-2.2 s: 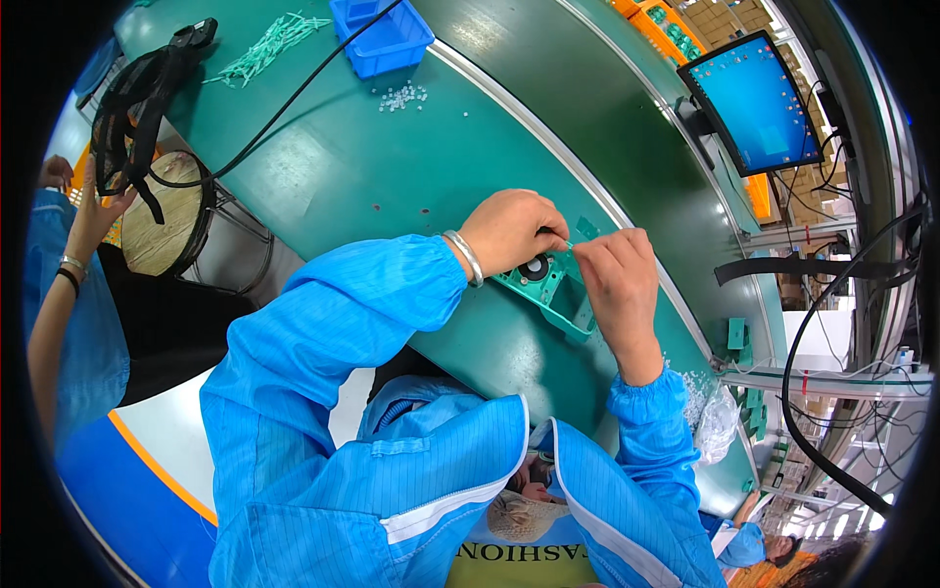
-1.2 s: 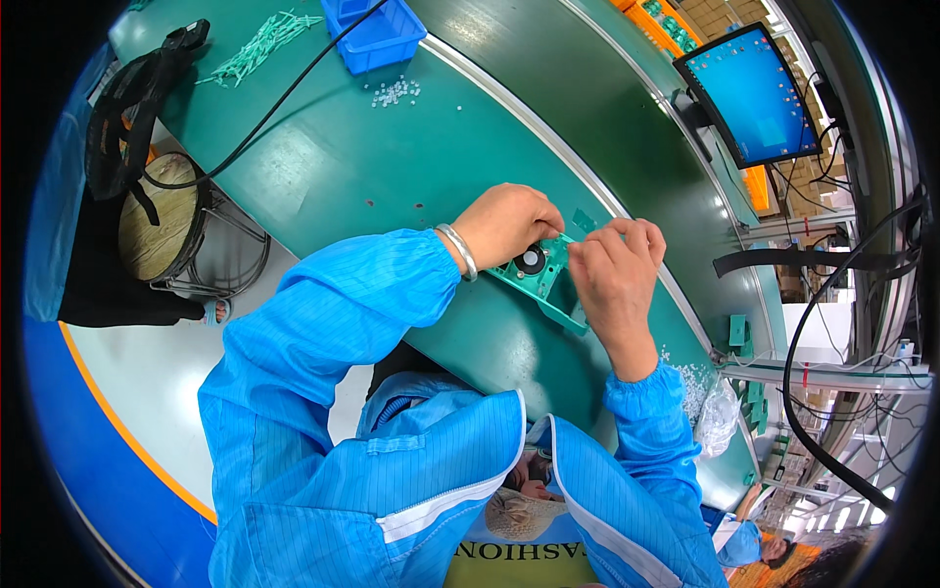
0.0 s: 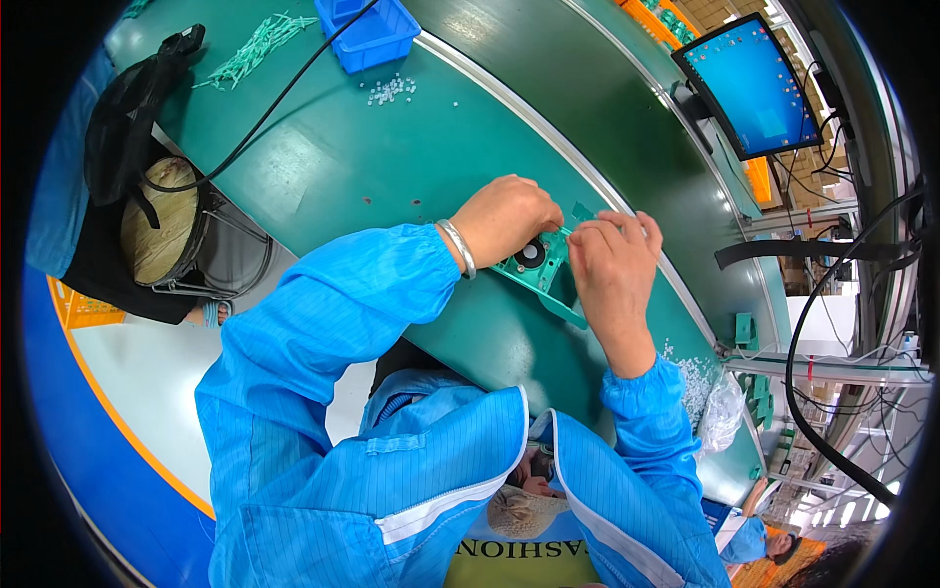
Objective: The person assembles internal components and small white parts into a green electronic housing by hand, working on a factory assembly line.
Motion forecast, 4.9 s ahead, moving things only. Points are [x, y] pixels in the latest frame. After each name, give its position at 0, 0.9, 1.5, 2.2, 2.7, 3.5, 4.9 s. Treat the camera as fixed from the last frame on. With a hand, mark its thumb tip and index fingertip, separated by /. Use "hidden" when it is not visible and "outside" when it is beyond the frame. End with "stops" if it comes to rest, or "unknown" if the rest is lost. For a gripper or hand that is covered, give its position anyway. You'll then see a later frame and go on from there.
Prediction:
left hand: [549, 229]/[552, 225] [551, 236]/[554, 229] [548, 235]/[547, 230] [548, 230]/[544, 227] [549, 231]/[545, 227] [553, 235]/[542, 230] [564, 248]/[559, 240]
right hand: [576, 239]/[580, 239] [573, 240]/[574, 238] [574, 248]/[570, 236] [575, 245]/[577, 239] [587, 250]/[593, 251] [586, 253]/[590, 254] [589, 259]/[584, 247]

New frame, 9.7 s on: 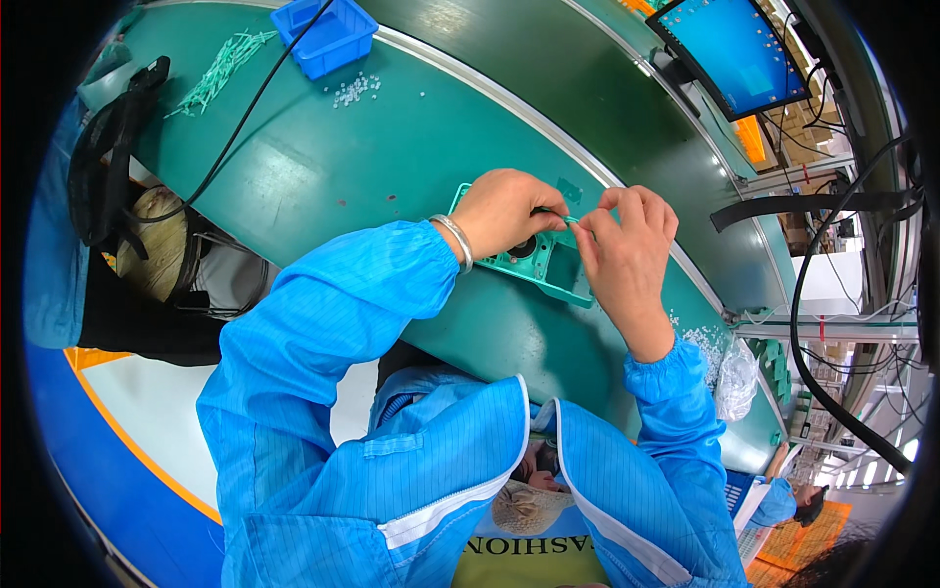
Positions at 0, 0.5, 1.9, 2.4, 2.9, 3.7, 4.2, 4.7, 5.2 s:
left hand: [557, 230]/[554, 217] [557, 229]/[556, 220] [547, 223]/[554, 217] [548, 225]/[550, 218] [540, 220]/[549, 204] [532, 222]/[537, 205] [548, 225]/[548, 217] stops
right hand: [582, 228]/[591, 225] [577, 227]/[584, 221] [570, 230]/[576, 222] stops

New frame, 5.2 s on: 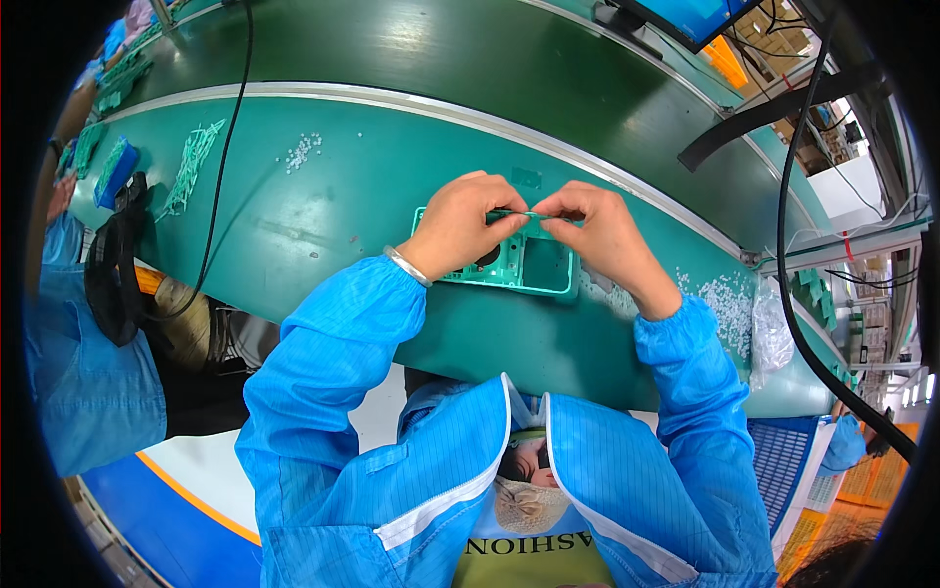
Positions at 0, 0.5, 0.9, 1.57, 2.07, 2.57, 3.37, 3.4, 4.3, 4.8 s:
thin green plastic strip: [527, 215] [522, 213] [510, 209] [512, 210] [509, 208] [510, 208] [509, 210] [509, 210] [511, 212] hidden
left hand: [521, 222]/[515, 214] [520, 222]/[518, 211] [502, 220]/[499, 207] [501, 213]/[499, 211] [495, 213]/[499, 207] [485, 215]/[489, 211] [497, 212]/[496, 207] [497, 212]/[496, 207] [498, 219]/[498, 213] [504, 217]/[506, 197]
right hand: [549, 225]/[539, 212] [540, 220]/[536, 209] [535, 217]/[537, 209] [529, 224]/[531, 212] [526, 218]/[533, 214] [524, 216]/[532, 213] [524, 219]/[528, 212] [524, 219]/[528, 212] [529, 223]/[529, 213] [605, 273]/[608, 247]

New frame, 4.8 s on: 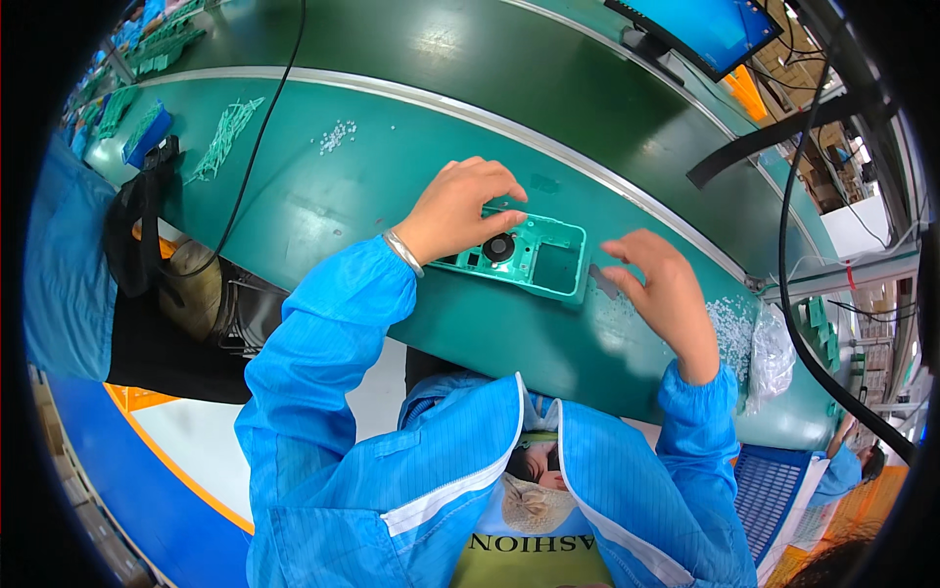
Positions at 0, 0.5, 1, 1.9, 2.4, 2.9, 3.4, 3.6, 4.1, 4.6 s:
green electronic housing: [510, 251] [537, 220] [577, 235] [585, 239] [583, 266] [560, 291] [573, 302] [568, 313] [566, 304] [565, 304]
left hand: [515, 219]/[519, 200] [518, 180]/[514, 171] [545, 215]/[535, 191] [539, 260]/[536, 221] [526, 267]/[546, 228] [572, 247]/[594, 246] [525, 292]/[537, 271] [525, 289]/[540, 276] [525, 278]/[540, 265] [529, 277]/[541, 266]
right hand: [607, 278]/[612, 253] [715, 327]/[717, 317] [673, 280]/[675, 277] [656, 295]/[659, 288] [645, 302]/[648, 296] [641, 310]/[643, 302] [614, 267]/[616, 259] [614, 272]/[616, 265] [611, 285]/[614, 278] [584, 283]/[586, 277]

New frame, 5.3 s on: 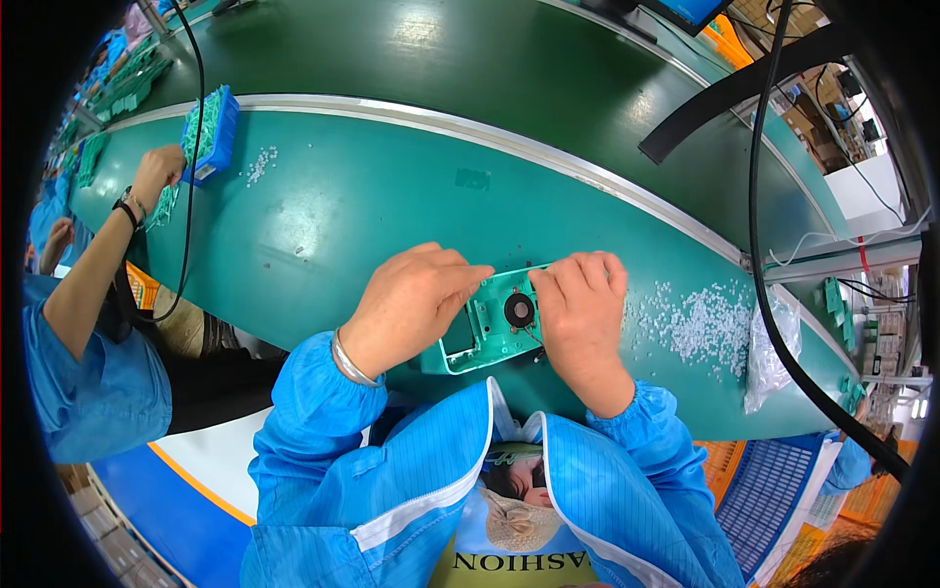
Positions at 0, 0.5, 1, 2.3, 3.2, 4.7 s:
green electronic housing: [508, 315] [508, 314] [500, 316] [519, 312] [523, 313] [526, 306]
right hand: [535, 294]/[536, 276] [541, 298]/[532, 278] [641, 281]/[645, 270] [559, 340]/[561, 335] [530, 347]/[526, 342] [544, 362]/[549, 272]

